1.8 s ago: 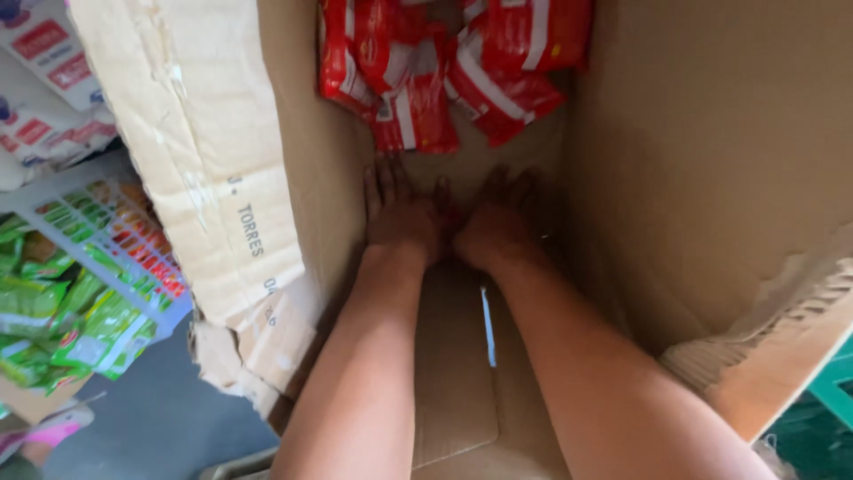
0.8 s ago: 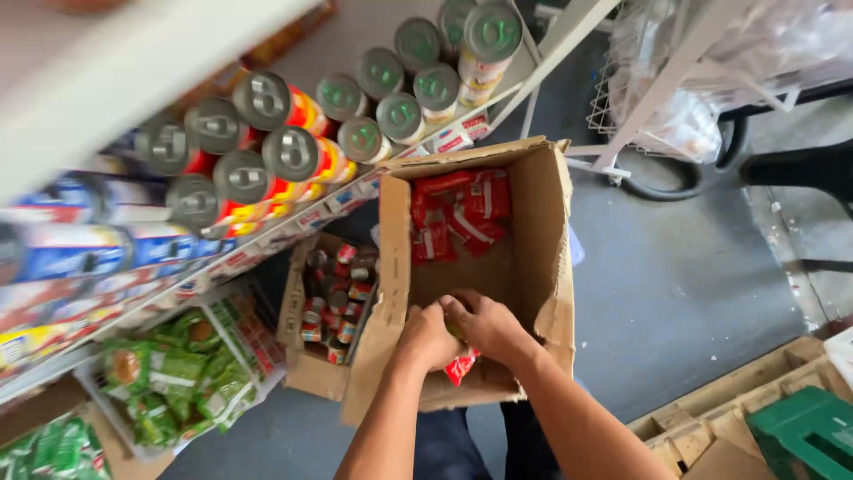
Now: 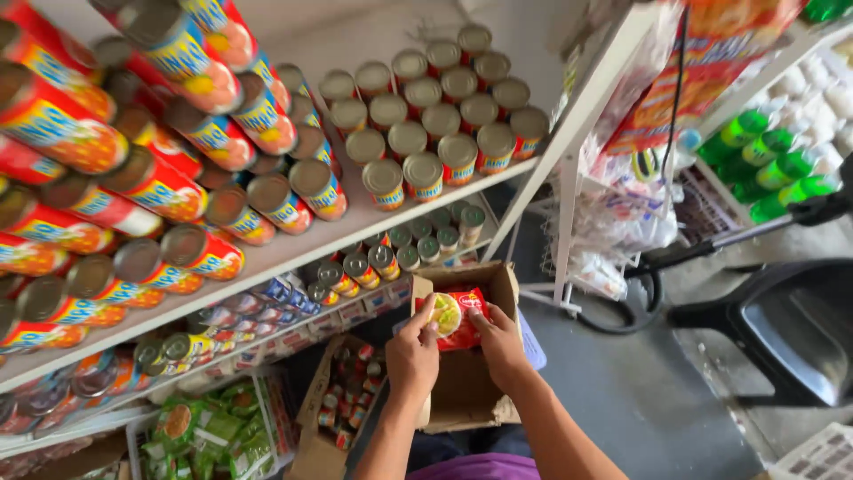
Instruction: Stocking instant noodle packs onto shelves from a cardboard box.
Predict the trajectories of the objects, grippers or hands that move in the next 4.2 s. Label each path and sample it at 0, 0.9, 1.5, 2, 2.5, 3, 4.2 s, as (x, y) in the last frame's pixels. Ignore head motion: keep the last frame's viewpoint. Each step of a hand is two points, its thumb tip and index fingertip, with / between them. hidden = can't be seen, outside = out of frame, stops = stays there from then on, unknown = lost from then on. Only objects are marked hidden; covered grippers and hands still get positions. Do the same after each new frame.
red chicken noodle pack: (453, 320) (428, 245) hidden hidden hidden hidden hidden
left hand: (436, 322)/(431, 295) (364, 406)/(313, 390) unknown
right hand: (475, 309)/(470, 305) (444, 426)/(499, 217) unknown

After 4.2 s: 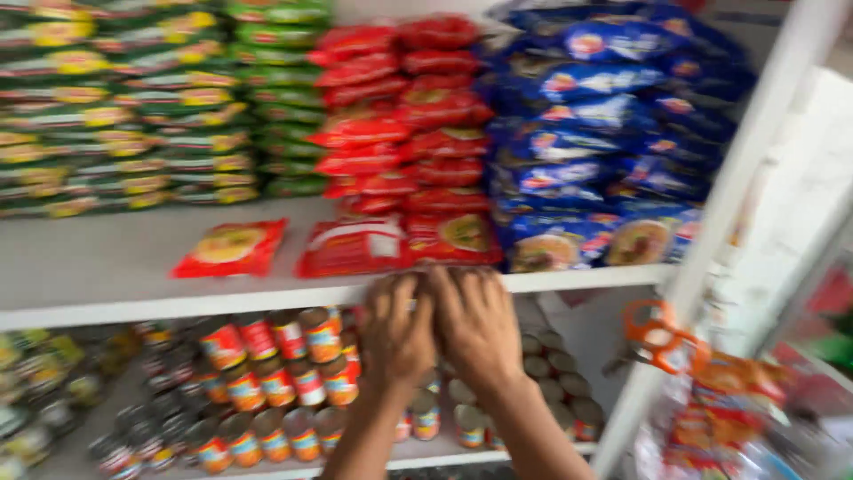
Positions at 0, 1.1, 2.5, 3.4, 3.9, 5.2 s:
left hand: (431, 312)/(426, 283) (436, 308)/(422, 281) (400, 335)/(402, 291) outside outside outside
right hand: (440, 315)/(435, 270) (440, 317)/(437, 266) (407, 347)/(407, 291) outside/(462, 465) outside outside

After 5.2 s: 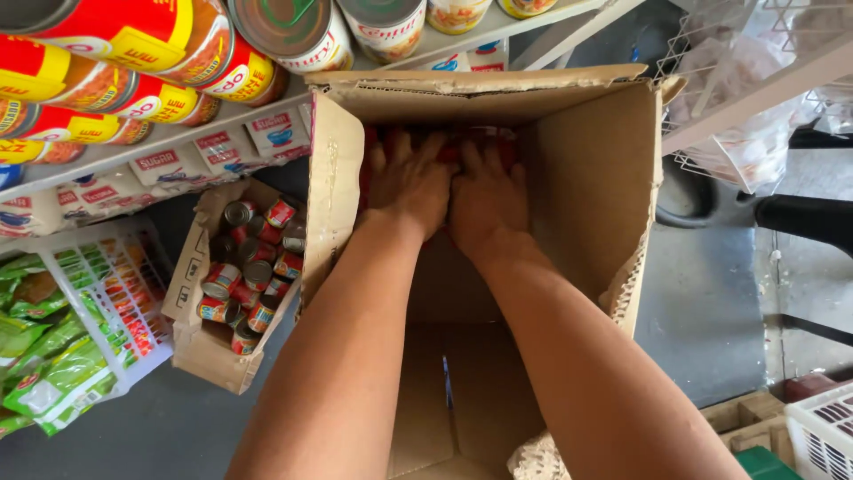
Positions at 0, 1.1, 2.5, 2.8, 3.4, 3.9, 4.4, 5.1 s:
red chicken noodle pack: (450, 151) outside hidden hidden hidden hidden hidden hidden
left hand: (447, 175)/(453, 163) outside unknown
right hand: (460, 205)/(456, 180) outside unknown

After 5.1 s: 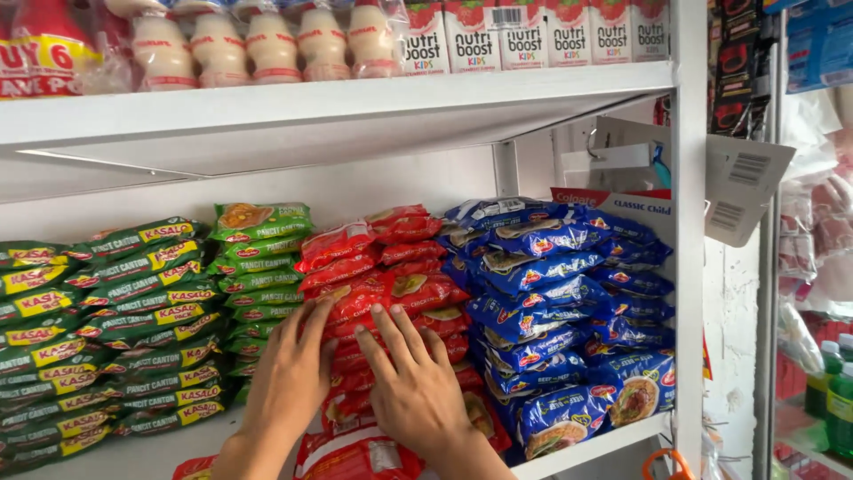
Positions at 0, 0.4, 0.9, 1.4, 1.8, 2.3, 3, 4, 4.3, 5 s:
red chicken noodle pack: (349, 299) (349, 299) (352, 300) (378, 277) (419, 264) (426, 258) stops
red noodle pack with white seam: (336, 244) (336, 244) (336, 244) (336, 244) (336, 244) (336, 244) (336, 244) (336, 244) (310, 364) (305, 241)
red chicken noodle pack: (339, 271) (339, 271) (339, 271) (339, 271) (339, 271) (339, 271) (342, 266) (355, 240) stops
left hand: (330, 347)/(327, 297) (332, 327)/(328, 287) (337, 331)/(326, 291) (366, 297)/(346, 270) (414, 285)/(409, 255) (340, 311)/(285, 295) (332, 295)/(305, 271) (292, 331)/(265, 291) (325, 396)/(293, 385) (277, 253)/(274, 230)
right hand: (381, 382)/(363, 327) (387, 374)/(377, 328) (388, 374)/(381, 339) (382, 375)/(376, 342) (384, 371)/(381, 340) (392, 368)/(391, 343) (397, 354)/(395, 323) (401, 339)/(397, 314) (396, 347)/(393, 321) (394, 346)/(391, 319)

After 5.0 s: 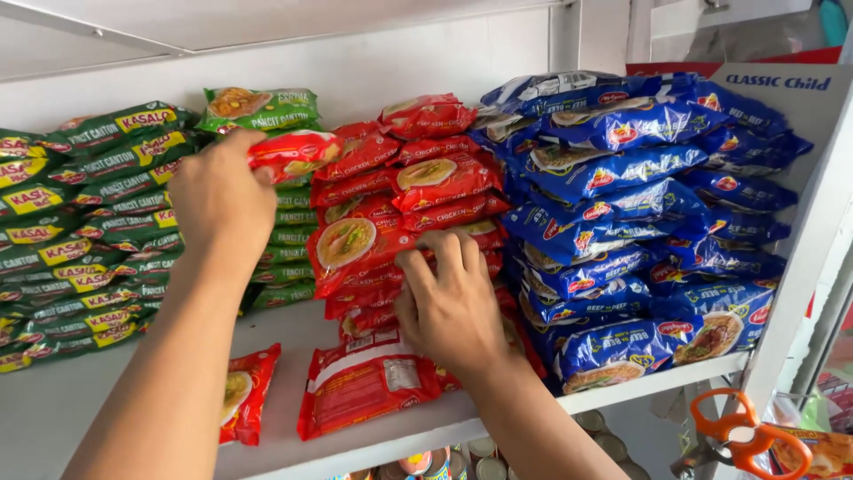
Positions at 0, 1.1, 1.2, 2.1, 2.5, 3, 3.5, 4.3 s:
red noodle pack with white seam: (293, 155) (357, 126) (357, 126) hidden hidden hidden hidden hidden
left hand: (265, 170)/(258, 140) (316, 159)/(279, 74) (343, 192)/(311, 115) outside outside outside outside outside
right hand: (408, 288)/(404, 256) (418, 280)/(415, 247) (416, 284)/(413, 247) outside outside outside outside outside

